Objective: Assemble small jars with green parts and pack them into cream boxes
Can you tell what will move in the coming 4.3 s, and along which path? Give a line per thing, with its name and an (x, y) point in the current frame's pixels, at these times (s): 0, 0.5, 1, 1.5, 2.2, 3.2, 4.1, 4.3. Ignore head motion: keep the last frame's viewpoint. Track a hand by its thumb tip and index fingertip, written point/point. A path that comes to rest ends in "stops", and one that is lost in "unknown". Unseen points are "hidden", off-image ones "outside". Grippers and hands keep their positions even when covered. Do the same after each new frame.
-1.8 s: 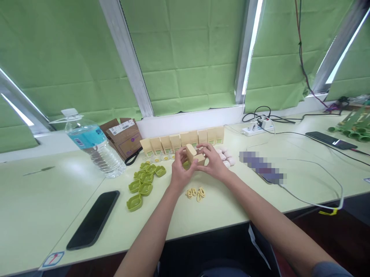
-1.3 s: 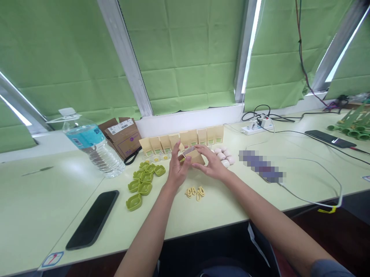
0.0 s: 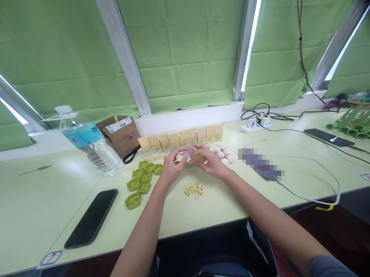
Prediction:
cream cardboard box: (191, 157) (184, 161) (185, 170) (189, 171) (190, 167) (195, 169) stops
small clear jar with green lid: hidden (196, 159) (196, 160) (200, 148) (195, 154) (192, 159) stops
left hand: (187, 156)/(189, 152) (171, 153)/(174, 152) (173, 160)/(179, 158) (181, 163)/(187, 159) (192, 163)/(190, 158) (193, 164)/(190, 158) (197, 167)/(192, 153) (197, 167)/(192, 152)
right hand: (193, 163)/(192, 160) (195, 170)/(192, 152) (196, 164)/(192, 150) (199, 152)/(198, 142) (193, 159)/(193, 148) (195, 153)/(198, 155) (198, 155)/(200, 158) (198, 156)/(200, 159)

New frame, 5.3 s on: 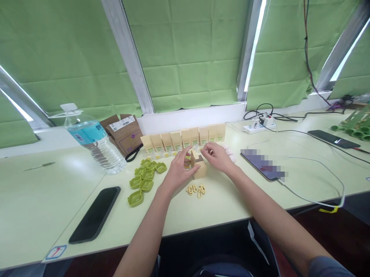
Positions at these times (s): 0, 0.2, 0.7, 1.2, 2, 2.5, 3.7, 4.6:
left hand: (198, 166)/(194, 147) (196, 164)/(192, 148) (190, 160)/(191, 151) (193, 164)/(197, 156) (192, 165)/(199, 159) (195, 165)/(199, 162) (192, 169)/(200, 166) (204, 172)/(199, 166)
right hand: (202, 150)/(205, 156) (204, 152)/(202, 154) (199, 156)/(194, 150) (196, 160)/(192, 152) (199, 157)/(194, 158) (197, 159)/(194, 160) (200, 157)/(199, 154) (201, 152)/(199, 156)

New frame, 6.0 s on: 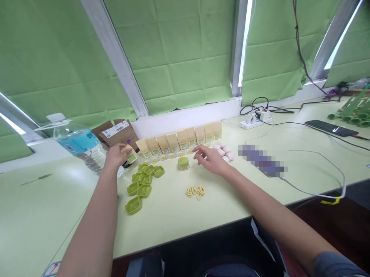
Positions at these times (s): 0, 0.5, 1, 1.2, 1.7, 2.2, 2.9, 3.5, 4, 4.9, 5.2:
cream cardboard box: (131, 155) (138, 155) stops
cream cardboard box: (143, 148) (143, 148) (143, 148) (143, 148) (143, 148) (143, 148) (144, 146) (142, 117) (191, 142) (193, 159) (194, 153)
left hand: (131, 148)/(126, 147) (138, 150)/(137, 147) (136, 148)/(133, 141) (145, 142)/(145, 136) (192, 166)/(194, 163) (164, 142)/(165, 137) (143, 144)/(145, 140) (136, 120)/(134, 113) (178, 141)/(181, 135) (197, 160)/(196, 151) (179, 153)/(182, 148)
right hand: (198, 157)/(193, 154) (197, 156)/(193, 154) (197, 158)/(192, 157) (197, 158)/(193, 160) (195, 161)/(192, 163) (196, 162)/(192, 164) (196, 161)/(193, 164) (197, 162)/(192, 164) (203, 150)/(196, 144) (191, 169)/(189, 151) (193, 162)/(193, 144)

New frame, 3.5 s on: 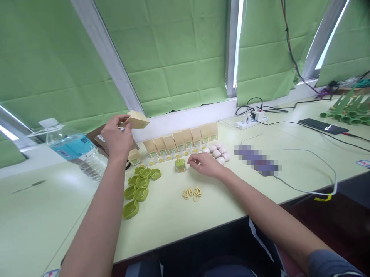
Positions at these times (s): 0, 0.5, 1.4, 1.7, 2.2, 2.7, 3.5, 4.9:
cream cardboard box: (137, 121) (186, 144) (189, 161) (189, 155) (189, 153) (189, 157) (188, 162) (189, 164)
left hand: (131, 124)/(129, 117) (174, 143)/(176, 137) (192, 162)/(192, 153) (175, 155)/(178, 150) (185, 168)/(184, 159) (179, 162)/(179, 156) (185, 165)/(187, 155) (184, 163)/(185, 158)
right hand: (193, 163)/(189, 165) (199, 151)/(192, 146) (188, 171)/(186, 153) (189, 164)/(189, 146) (189, 157)/(190, 145) (193, 153)/(190, 146) (192, 155)/(189, 149) (193, 156)/(190, 151)

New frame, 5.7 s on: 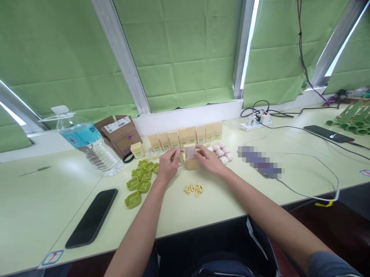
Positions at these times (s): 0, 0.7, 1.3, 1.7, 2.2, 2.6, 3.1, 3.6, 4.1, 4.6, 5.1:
small clear jar with green lid: (177, 158) (176, 151) (180, 152) (180, 149) (187, 152) (188, 153) (185, 153) (184, 154) (185, 155) (187, 154) (187, 158)
left hand: (180, 151)/(184, 153) (177, 153)/(178, 144) (178, 152)/(181, 146) (181, 152)/(182, 144) (189, 155)/(188, 147) (192, 156)/(189, 147) (192, 157)/(187, 148) (191, 158)/(186, 147) (190, 159)/(186, 150) (189, 158)/(188, 151) (185, 157)/(190, 158)

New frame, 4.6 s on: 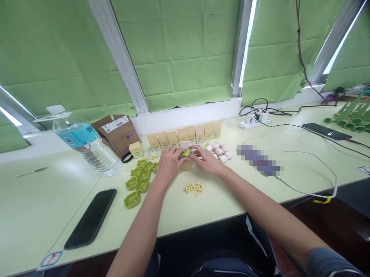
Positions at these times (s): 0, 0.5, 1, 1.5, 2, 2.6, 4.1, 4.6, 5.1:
left hand: (188, 158)/(187, 151) (183, 157)/(188, 157) (179, 152)/(185, 150) (187, 154)/(188, 153) (189, 157)/(184, 149) (188, 157)/(189, 153) (187, 158)/(189, 159) (186, 157)/(190, 157) (186, 154)/(188, 157)

